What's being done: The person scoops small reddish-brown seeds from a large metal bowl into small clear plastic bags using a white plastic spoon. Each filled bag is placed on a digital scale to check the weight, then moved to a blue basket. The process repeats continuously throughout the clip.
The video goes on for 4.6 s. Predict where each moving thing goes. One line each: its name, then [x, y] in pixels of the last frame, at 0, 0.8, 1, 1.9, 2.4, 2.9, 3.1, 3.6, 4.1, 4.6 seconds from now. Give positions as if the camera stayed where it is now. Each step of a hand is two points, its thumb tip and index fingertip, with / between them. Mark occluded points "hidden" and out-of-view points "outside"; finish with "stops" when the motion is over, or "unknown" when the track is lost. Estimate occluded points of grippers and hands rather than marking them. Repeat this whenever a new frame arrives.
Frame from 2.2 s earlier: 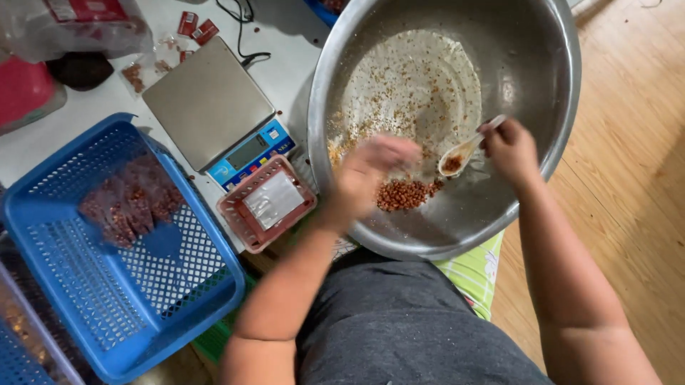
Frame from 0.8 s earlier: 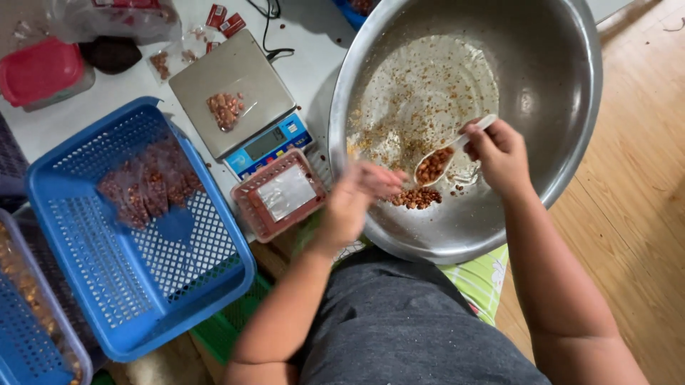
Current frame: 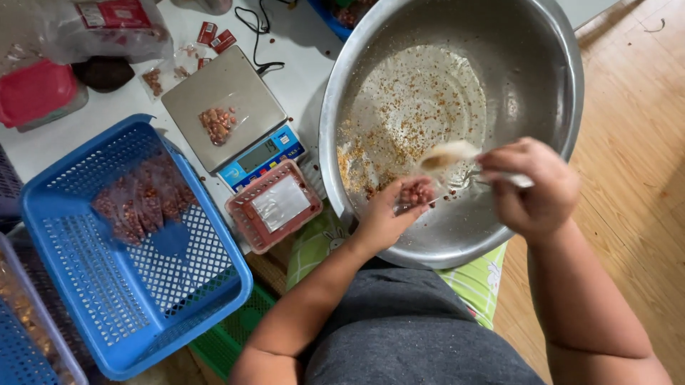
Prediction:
white plastic spoon: [471, 163] [434, 174] [482, 135] [509, 163] [520, 141] [517, 148] [511, 164] [492, 175] [489, 163] [493, 152]
small clear bag of seeds: [219, 124] [219, 124] [219, 124] [219, 124] [248, 163] [180, 206] [192, 216] hidden hidden hidden
small clear bag of seeds: [416, 194] [386, 194] [413, 198] [208, 102] [217, 124] [217, 124] [218, 123] [236, 114] [417, 208] [416, 200]
left hand: [425, 209]/[427, 186] [404, 210]/[402, 180] [421, 219]/[425, 187] [206, 92]/[215, 91] [228, 157]/[228, 158] [186, 189]/[202, 196] [228, 147]/[209, 135] [196, 115]/[218, 95] [433, 221]/[434, 206] [435, 218]/[431, 173]
right hand: [505, 166]/[488, 165] [440, 156]/[442, 161] [517, 114]/[509, 118] [547, 145]/[543, 153] [553, 145]/[546, 144] [560, 142]/[551, 146] [548, 149]/[542, 152] [526, 162]/[522, 163] [533, 154]/[526, 155] [534, 133]/[526, 139]

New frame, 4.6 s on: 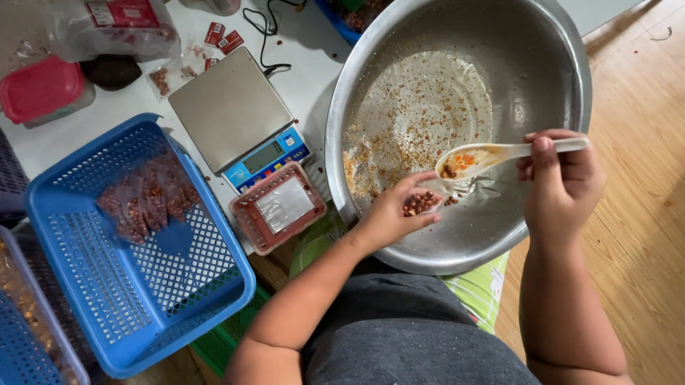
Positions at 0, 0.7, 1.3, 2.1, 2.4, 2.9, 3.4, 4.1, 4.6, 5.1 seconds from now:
white plastic spoon: [500, 154] [454, 190] [378, 187] [442, 168] [451, 172] [474, 155] [489, 151] [530, 130] [547, 166] [517, 196]
small clear bag of seeds: [422, 201] [231, 130] stops
small clear bag of seeds: hidden hidden [293, 194] [292, 195] [255, 197] [414, 210] [417, 197] [417, 205] [351, 175] [327, 142]
left hand: [440, 219]/[437, 174] [283, 162]/[269, 149] [297, 206]/[284, 189] [289, 206]/[280, 193] [243, 181]/[253, 173] [417, 211]/[428, 217] [422, 205]/[423, 207] [414, 208]/[426, 209] [338, 170]/[351, 167] [310, 129]/[322, 131]
right hand: [542, 136]/[534, 142] [456, 167]/[465, 171] [366, 172]/[373, 170] [459, 148]/[454, 152] [469, 154]/[464, 158] [501, 136]/[498, 143] [518, 129]/[512, 136] [564, 121]/[563, 123] [580, 157]/[575, 159] [548, 192]/[546, 195]

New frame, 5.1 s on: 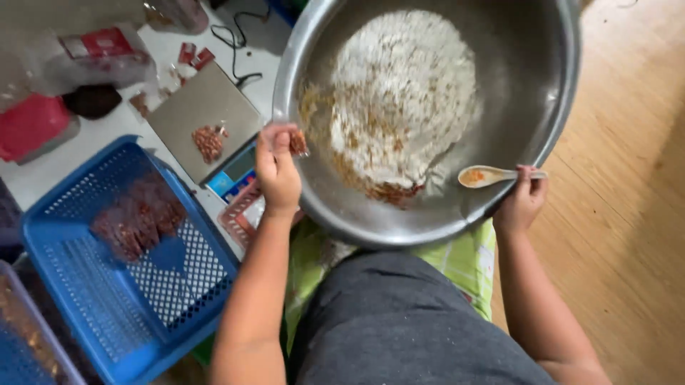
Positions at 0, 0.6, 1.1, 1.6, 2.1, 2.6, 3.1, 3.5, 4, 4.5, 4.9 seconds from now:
white plastic spoon: [498, 175] [452, 148] [380, 196] [379, 190] [417, 161] [512, 143] [507, 149] [497, 133] [495, 154] [458, 159] [395, 185]
large metal bowl: [426, 105] [406, 122] stops
small clear bag of seeds: [210, 142] [210, 142] [210, 142] [210, 142] [210, 142] [210, 142] [220, 148] [169, 226] [191, 234] stops
small clear bag of seeds: [295, 142] [295, 148] [309, 197] [337, 209] [390, 197] [283, 143] [180, 122] [180, 122] [180, 122] [196, 122] [260, 170]
left hand: [278, 131]/[290, 132] [284, 149]/[296, 137] [288, 195]/[298, 170] [335, 202]/[341, 210] [402, 209]/[399, 192] [266, 149]/[287, 155] [233, 151]/[235, 142] [148, 224]/[145, 221] [200, 176]/[186, 168] [175, 105]/[177, 103] [287, 172]/[266, 145]
right hand: [526, 167]/[525, 171] [448, 136]/[458, 133] [363, 192]/[374, 188] [375, 168]/[383, 177] [443, 161]/[433, 165] [546, 137]/[543, 140] [547, 140]/[539, 143] [537, 135]/[531, 145] [534, 141]/[523, 146] [472, 145]/[477, 154] [387, 174]/[392, 174]

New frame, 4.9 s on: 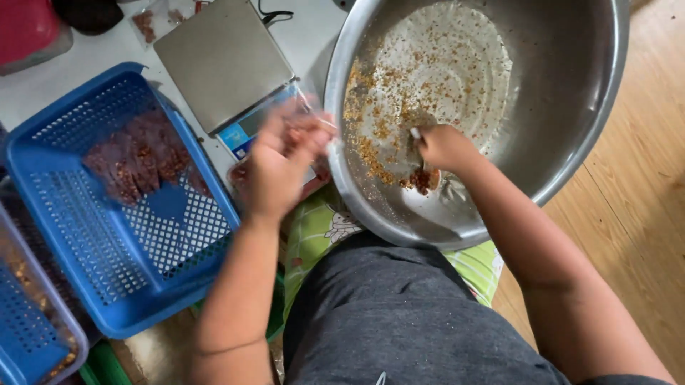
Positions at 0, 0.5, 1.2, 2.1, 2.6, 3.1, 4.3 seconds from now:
white plastic spoon: [424, 163] [394, 175] [482, 155] [518, 132] [514, 152] [477, 165] [414, 156]
small clear bag of seeds: [303, 128] [349, 184] [415, 193] [333, 115] [219, 82] [219, 82] [177, 172]
left hand: [327, 135]/[307, 97] [368, 193]/[359, 145] [431, 212]/[427, 167] [314, 115]/[342, 125] [243, 100]/[203, 73] [198, 86]/[198, 91] [173, 172]/[169, 157]
right hand: [418, 149]/[422, 150] [384, 157]/[399, 165] [505, 165]/[496, 161] [500, 153]/[524, 147] [513, 155]/[520, 152] [495, 161]/[488, 153] [447, 153]/[446, 150]

